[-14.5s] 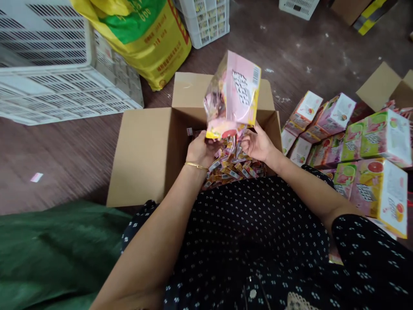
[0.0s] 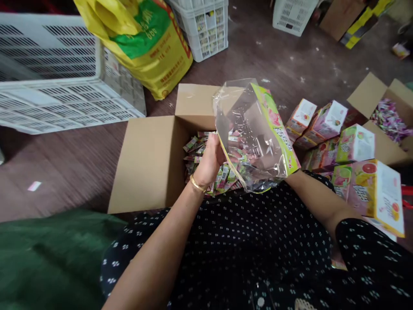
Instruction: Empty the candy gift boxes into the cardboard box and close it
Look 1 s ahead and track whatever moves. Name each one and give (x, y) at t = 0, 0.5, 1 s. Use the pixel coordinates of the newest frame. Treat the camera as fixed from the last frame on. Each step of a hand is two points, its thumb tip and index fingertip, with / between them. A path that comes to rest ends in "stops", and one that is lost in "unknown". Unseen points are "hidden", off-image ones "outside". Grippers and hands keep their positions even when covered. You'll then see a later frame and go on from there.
green and pink candy gift box: (256, 135) (210, 130) hidden
left hand: (215, 124)/(237, 127) (192, 146)/(187, 126) unknown

